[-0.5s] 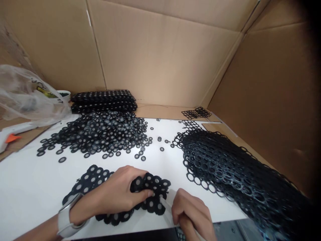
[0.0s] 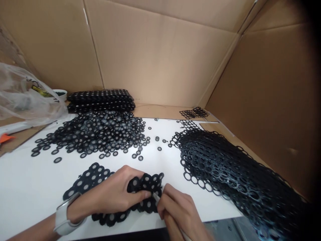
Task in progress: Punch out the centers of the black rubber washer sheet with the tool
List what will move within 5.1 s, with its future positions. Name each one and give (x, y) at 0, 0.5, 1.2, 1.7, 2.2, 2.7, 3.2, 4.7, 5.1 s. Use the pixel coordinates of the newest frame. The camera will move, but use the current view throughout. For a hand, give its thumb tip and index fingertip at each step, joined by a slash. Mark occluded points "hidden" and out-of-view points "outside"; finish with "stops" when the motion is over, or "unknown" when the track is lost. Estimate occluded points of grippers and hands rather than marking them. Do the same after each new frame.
black rubber washer sheet: (119, 194) (121, 196) (119, 200) (121, 199) (122, 199) (122, 197) (121, 197) outside outside
white pen-shaped punch tool: (173, 218) (202, 222) (195, 225) (203, 225) (188, 234) (186, 231) (179, 232) outside (119, 220)
left hand: (151, 192)/(141, 199) (150, 190)/(145, 196) (154, 200)/(146, 197) (155, 200)/(148, 201) (156, 202)/(149, 202) (156, 205)/(151, 204) (155, 205)/(149, 201) (66, 212)/(83, 182) outside/(67, 216)
right hand: (166, 204)/(165, 222) (190, 203)/(198, 223) (184, 204)/(188, 226) (189, 204)/(196, 227) (186, 222)/outside (187, 216)/outside (176, 216)/(179, 240) outside (88, 208)/(100, 225)

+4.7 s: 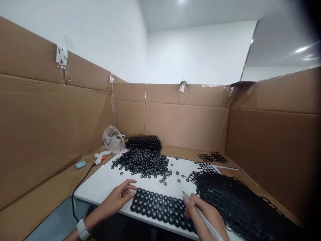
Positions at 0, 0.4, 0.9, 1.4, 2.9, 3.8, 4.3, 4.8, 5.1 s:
white pen-shaped punch tool: (205, 220) (158, 199) (158, 200) (160, 205) (156, 199) (153, 201) (153, 200) (148, 201) (154, 200)
left hand: (136, 191)/(138, 184) (131, 200)/(135, 194) (136, 192)/(137, 190) (139, 197)/(135, 204) (138, 186)/(133, 190) (138, 187)/(135, 189) (141, 190)/(137, 196) (140, 192)/(136, 197) (140, 190)/(133, 195)
right hand: (185, 201)/(192, 217) (148, 186)/(148, 203) (151, 191)/(149, 203) (152, 203)/(149, 213) (150, 195)/(145, 202) (148, 197)/(144, 204) (148, 197)/(143, 204) (144, 198)/(139, 204) (148, 197)/(142, 202)

